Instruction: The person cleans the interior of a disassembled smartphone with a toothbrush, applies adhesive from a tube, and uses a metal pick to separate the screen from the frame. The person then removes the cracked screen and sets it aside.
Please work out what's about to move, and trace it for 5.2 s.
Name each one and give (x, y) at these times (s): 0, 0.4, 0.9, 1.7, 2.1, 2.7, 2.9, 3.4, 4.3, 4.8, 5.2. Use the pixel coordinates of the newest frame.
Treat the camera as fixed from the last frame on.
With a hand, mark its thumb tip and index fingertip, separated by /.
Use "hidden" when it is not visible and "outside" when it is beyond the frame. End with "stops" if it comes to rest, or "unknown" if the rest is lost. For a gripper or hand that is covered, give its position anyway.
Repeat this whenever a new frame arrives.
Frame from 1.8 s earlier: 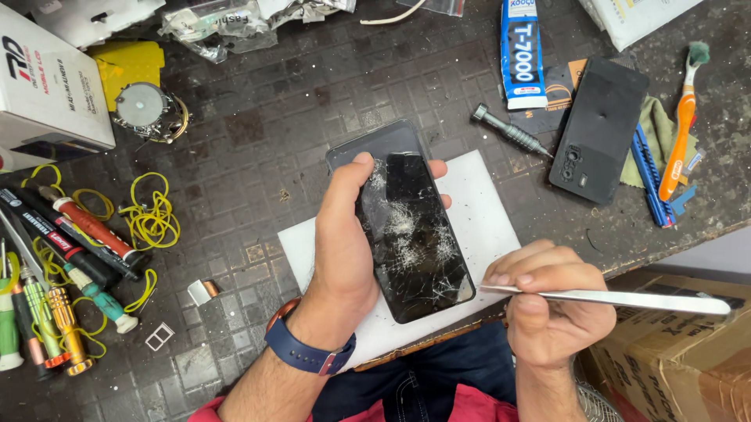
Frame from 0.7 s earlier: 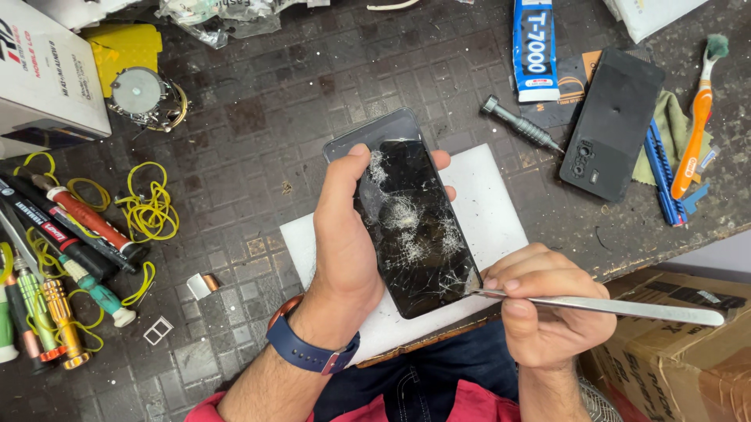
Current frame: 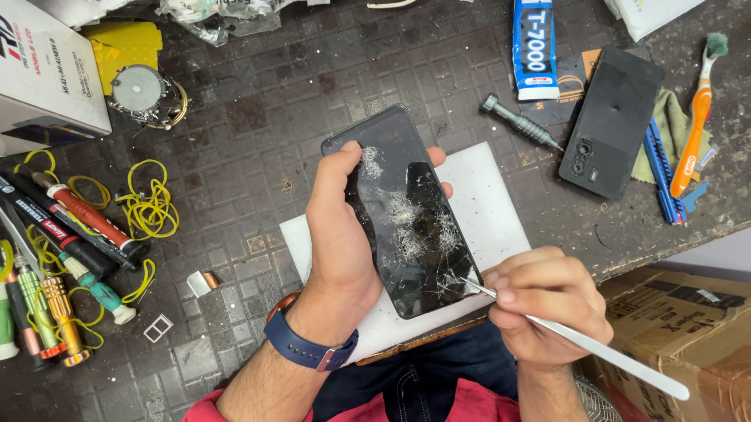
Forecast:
black smartphone body: (400, 212) (404, 217) (414, 233) (413, 232) (409, 228) (407, 228) (404, 227) (401, 218) (437, 247) (438, 251) (418, 235)
cracked phone screen: (406, 218) (408, 220) (428, 239) (457, 243) (450, 238) (450, 239) (444, 237) (431, 223) (512, 239) (557, 221) (462, 222)
metal tweezers: (575, 338) (567, 302) (559, 332) (604, 315) (627, 289) (607, 240) (613, 229) (588, 208) (639, 198) (652, 217) (588, 234)
left hand: (347, 145)/(421, 142) (350, 151)/(425, 143) (381, 152)/(455, 175) (439, 188)/(466, 177) (421, 188)/(457, 166) (404, 181)/(452, 160) (389, 171)/(454, 161) (361, 150)/(441, 149) (392, 143)/(445, 144) (401, 153)/(477, 180) (373, 161)/(441, 155)
right hand: (488, 310)/(505, 290) (490, 302)/(503, 278) (503, 343)/(520, 311) (569, 335)/(579, 293) (651, 307)/(612, 280) (490, 231)/(581, 234) (480, 223)/(600, 212) (483, 238)/(584, 198) (591, 252)/(630, 198) (615, 246)/(647, 188) (556, 305)/(571, 224)

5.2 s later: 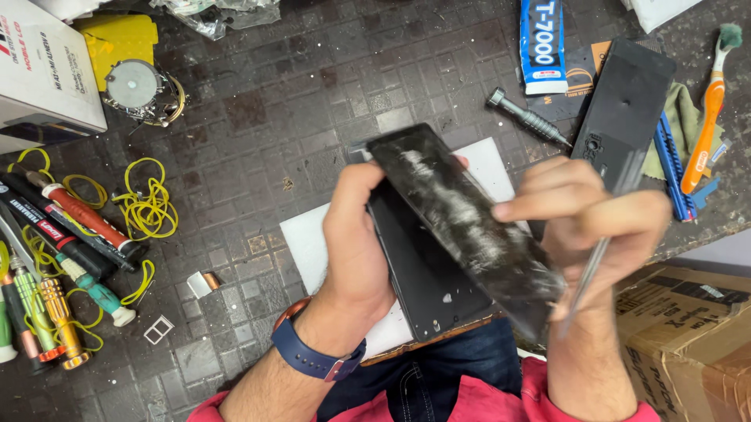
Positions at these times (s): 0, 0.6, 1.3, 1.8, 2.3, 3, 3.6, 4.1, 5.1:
black smartphone body: (420, 239) (367, 220) (375, 195) (388, 207) (391, 212) (386, 213) (385, 214) (425, 205) (442, 203)
cracked phone screen: (467, 227) (404, 206) (443, 188) (444, 200) (446, 208) (444, 221) (388, 219) (424, 210) (442, 208)
metal tweezers: (601, 244) (544, 222) (551, 233) (559, 241) (571, 246) (561, 255) (533, 243) (574, 245) (593, 238)
left hand: (373, 162)/(445, 155) (348, 155)/(394, 132) (417, 179)/(383, 124) (317, 163)/(378, 126) (362, 171)/(388, 129) (359, 171)/(385, 130) (280, 198)/(358, 137) (422, 212)/(431, 148) (418, 190)/(450, 162)
right hand: (565, 318)/(582, 232) (505, 190)/(529, 200) (488, 246)/(540, 211) (494, 259)/(547, 216) (501, 285)/(553, 222) (499, 344)/(542, 237) (471, 262)/(507, 221) (515, 237)/(568, 228) (532, 228)/(597, 213)

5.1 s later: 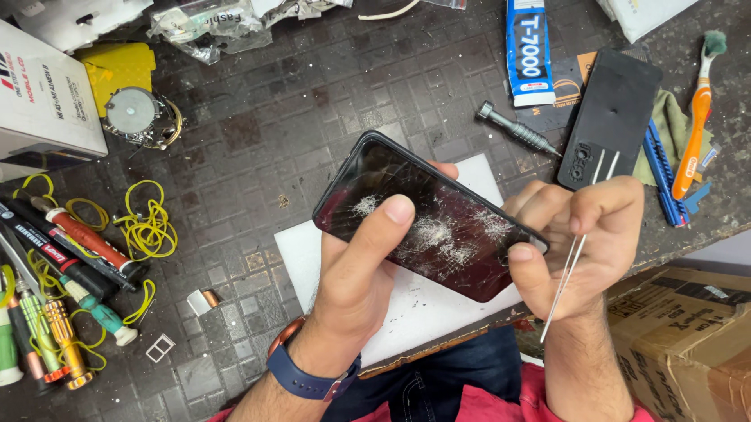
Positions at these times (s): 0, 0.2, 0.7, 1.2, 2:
black smartphone body: (427, 216) (436, 210) (430, 224) (421, 277) (481, 282)
metal tweezers: (577, 245) (602, 261) (611, 300) (642, 248) (658, 253)
left hand: (399, 205)/(432, 176) (411, 199)/(412, 191) (404, 229)/(369, 155) (363, 300)/(381, 205) (517, 330)/(515, 242)
right hand: (517, 237)/(580, 221) (529, 235)/(604, 238) (497, 261)/(557, 227) (632, 240)/(635, 206) (660, 195)/(671, 205)

